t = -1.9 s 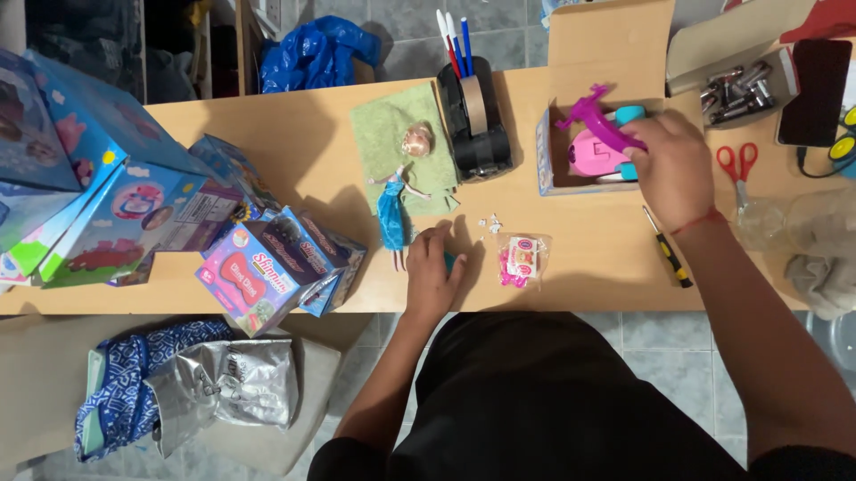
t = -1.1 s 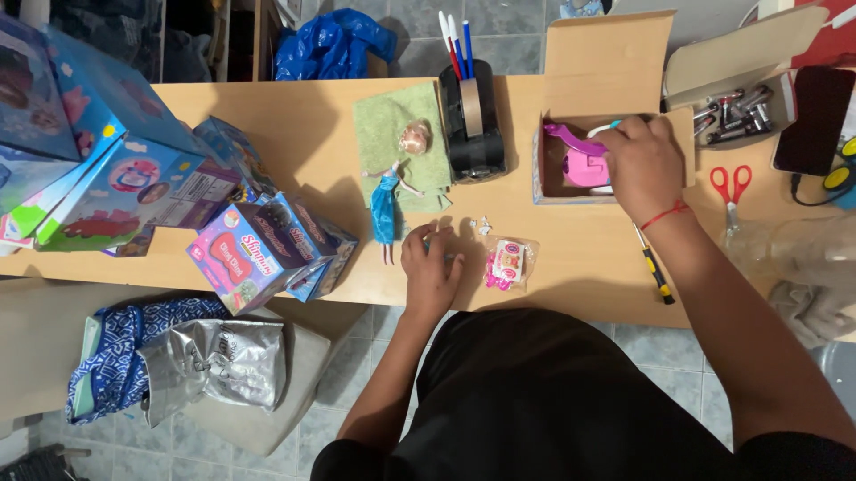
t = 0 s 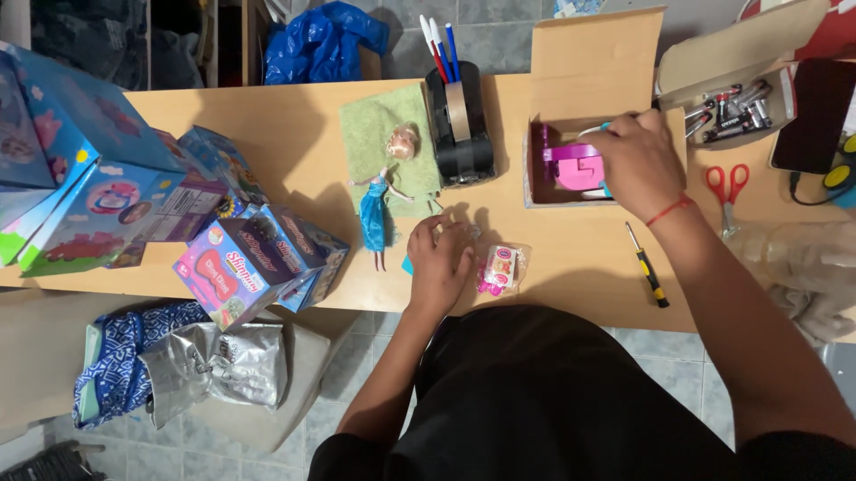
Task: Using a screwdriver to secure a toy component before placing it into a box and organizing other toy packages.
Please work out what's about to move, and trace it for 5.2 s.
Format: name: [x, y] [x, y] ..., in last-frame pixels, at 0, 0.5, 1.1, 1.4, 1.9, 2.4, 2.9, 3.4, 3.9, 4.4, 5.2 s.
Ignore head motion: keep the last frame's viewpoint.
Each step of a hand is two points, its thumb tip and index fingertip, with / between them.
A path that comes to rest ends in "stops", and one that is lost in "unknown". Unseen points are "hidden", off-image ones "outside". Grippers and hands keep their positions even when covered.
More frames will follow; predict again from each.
purple toy scooter handlebar: [578, 151] [574, 148] [579, 137] [582, 135] [593, 130] [593, 130] [590, 125] [591, 135] [593, 150] [584, 158] [579, 164]
teal toy seat: [408, 266] [408, 266] [408, 266] [408, 266] [408, 266] hidden hidden hidden hidden hidden [434, 251]
left hand: [468, 251]/[462, 227] [463, 251]/[454, 225] [463, 254]/[455, 229] [462, 251]/[455, 226] [461, 251]/[455, 227] [446, 257]/[437, 226] [444, 258]/[436, 227] [443, 255]/[435, 225] [445, 254]/[437, 224] [453, 259]/[440, 228] [446, 248]/[422, 223]
right hand: [601, 147]/[586, 144] [594, 157]/[584, 138] [593, 146]/[592, 126] [600, 141]/[593, 122] [681, 125]/[654, 110] [679, 149]/[645, 143] [639, 143]/[623, 113] [634, 147]/[634, 133] [633, 173]/[644, 162] [630, 174]/[626, 157] [628, 197]/[622, 193]

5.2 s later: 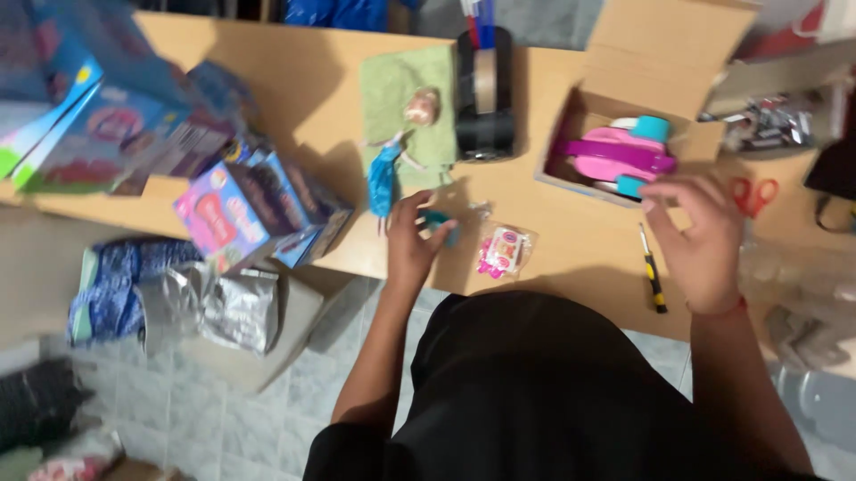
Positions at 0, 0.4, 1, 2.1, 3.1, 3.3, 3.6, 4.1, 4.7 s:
purple toy scooter handlebar: [617, 155] [617, 155] [617, 155] [599, 142] [667, 112] [663, 114] [622, 135] [588, 141] [613, 156]
teal toy seat: [439, 224] [530, 225] [602, 119] [591, 121] stops
small bag of stickers and pink parts: [503, 250] [503, 250] [505, 252] [545, 246] hidden hidden hidden hidden hidden
left hand: [452, 222]/[430, 194] [519, 230]/[505, 197] [497, 257]/[500, 237] [532, 274]/[552, 218] [569, 139]/[572, 122] [570, 144]/[579, 123] [563, 173]/[565, 175] [515, 261]/[520, 232] [586, 187]/[617, 154]
right hand: [649, 196]/[644, 192] [534, 248]/[538, 208] [615, 122]/[609, 139] [614, 156]/[623, 137] [656, 146]/[681, 117] [653, 149]/[678, 120] [631, 154]/[637, 125] [610, 162]/[599, 132] [629, 175]/[620, 140]

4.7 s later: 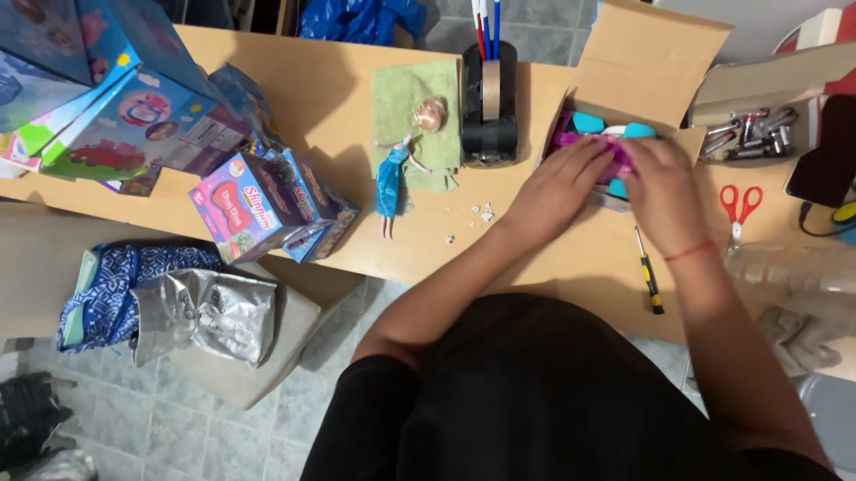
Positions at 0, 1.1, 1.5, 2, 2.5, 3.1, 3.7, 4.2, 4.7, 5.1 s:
purple toy scooter handlebar: [609, 151] [606, 161] [614, 164] [570, 148] stops
doll body in blue dress: [389, 182] [389, 182] [389, 182] [389, 182] [390, 170] [536, 267] [597, 212] [634, 134] [635, 153] [633, 182]
left hand: [583, 183]/[612, 151] [579, 147]/[582, 140] [583, 150]/[586, 144] [427, 211]/[430, 188] [387, 190]/[372, 163] [530, 272]/[541, 256] [576, 247]/[579, 217] [564, 247]/[571, 224] [601, 185]/[619, 148] [607, 199]/[617, 162]
right hand: [624, 172]/[614, 137] [624, 171]/[614, 155] [623, 178]/[619, 147] [663, 248]/[640, 239] [528, 286]/[524, 283] [532, 255]/[549, 217] [612, 180]/[622, 160] [660, 98]/[673, 80] [646, 145]/[676, 118] [657, 189]/[668, 166]

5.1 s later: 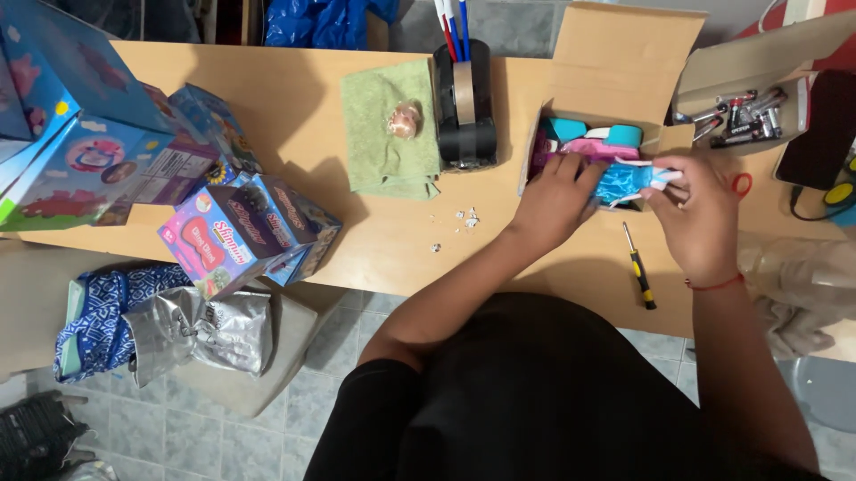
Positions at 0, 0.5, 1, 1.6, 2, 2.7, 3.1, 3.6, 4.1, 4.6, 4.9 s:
doll body in blue dress: [621, 182] [618, 182] [632, 145] [660, 131] [633, 134] [625, 152] [629, 155] [628, 142] [622, 145] [630, 147] [628, 156]
left hand: [595, 199]/[603, 161] [575, 195]/[597, 162] [598, 151]/[611, 129] [613, 157]/[648, 109] [610, 153]/[625, 114] [598, 154]/[614, 148] [611, 164]/[609, 147] [595, 155]/[616, 124] [585, 147]/[599, 136] [629, 163]/[632, 111] [601, 169]/[616, 146]
right hand: [646, 189]/[655, 165] [638, 194]/[643, 163] [645, 171]/[664, 155] [672, 151]/[673, 109] [650, 157]/[657, 114] [644, 180]/[653, 144] [658, 177]/[646, 140] [649, 161]/[642, 128] [648, 164]/[633, 133] [672, 178]/[667, 167] [665, 182]/[669, 181]

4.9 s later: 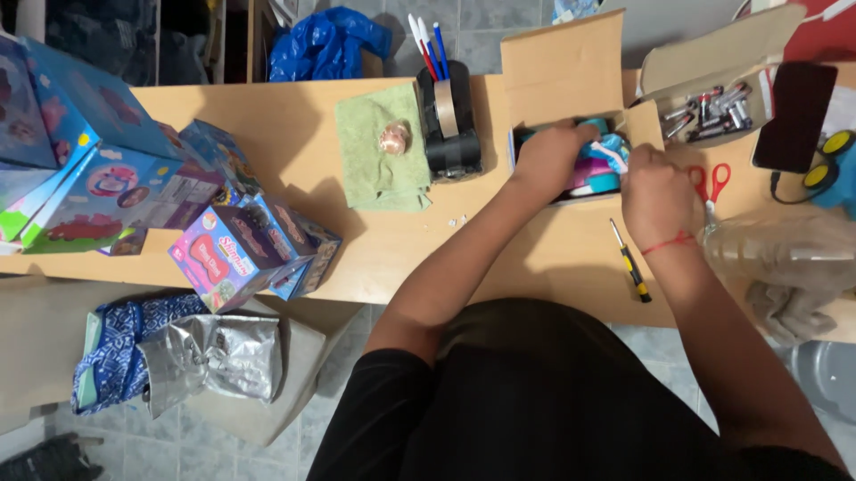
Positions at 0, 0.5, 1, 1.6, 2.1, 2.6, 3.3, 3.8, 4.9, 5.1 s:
doll body in blue dress: [605, 150] [585, 148] [575, 131] [626, 140] [563, 147] [558, 156] [571, 148] [584, 162] [578, 143] [570, 145]
cardboard toy box with lid: [575, 156] [571, 155] [574, 150] [574, 150] [575, 148] [574, 151] [572, 151] [572, 158] [559, 158] [554, 160]
left hand: [580, 164]/[592, 142] [529, 146]/[579, 105] [486, 220]/[494, 198] [513, 202]/[526, 187] [525, 203]/[537, 192] [525, 205]/[536, 196] [550, 182]/[564, 171] [565, 159]/[568, 157] [552, 144]/[563, 136] [538, 147]/[547, 133]
right hand: [644, 172]/[647, 170] [620, 172]/[620, 134] [621, 141]/[604, 128] [621, 131]/[616, 119] [542, 152]/[560, 152] [570, 171]/[561, 133] [600, 156]/[582, 136] [617, 221]/[613, 183] [630, 169]/[605, 139] [617, 158]/[592, 138]

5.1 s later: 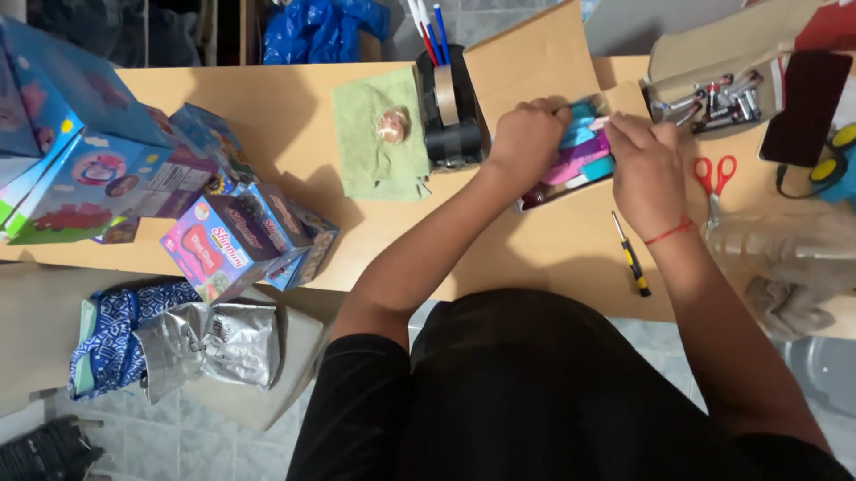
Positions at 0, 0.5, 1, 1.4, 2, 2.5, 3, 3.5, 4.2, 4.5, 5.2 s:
doll body in blue dress: [578, 131] [584, 129] [589, 127] [593, 125] [565, 141] stops
doll head in plastic wrap: [392, 126] [392, 126] [392, 126] [392, 126] [392, 126] [392, 126] [392, 126] [391, 125] [508, 167] [566, 188] [566, 188]
cardboard toy box with lid: [560, 147] [563, 148] [569, 151] [564, 155] [576, 152] [572, 153] [578, 149] [578, 149] [578, 149] [578, 149] [582, 155]
left hand: [544, 133]/[554, 118] [600, 145]/[625, 106] [600, 135]/[606, 128] [580, 147]/[592, 153] [518, 121]/[532, 113] [537, 122]/[542, 127] [487, 121]/[486, 107] [397, 138]/[392, 120] [561, 178]/[564, 183] [573, 168]/[575, 155] [548, 176]/[537, 130]
right hand: [627, 145]/[602, 124] [621, 127]/[633, 119] [632, 136]/[643, 126] [637, 141]/[643, 130] [648, 151]/[642, 136] [571, 147]/[576, 152] [590, 170]/[578, 156] [610, 169]/[594, 150] [661, 194]/[647, 186] [645, 179]/[661, 150] [608, 173]/[612, 159]

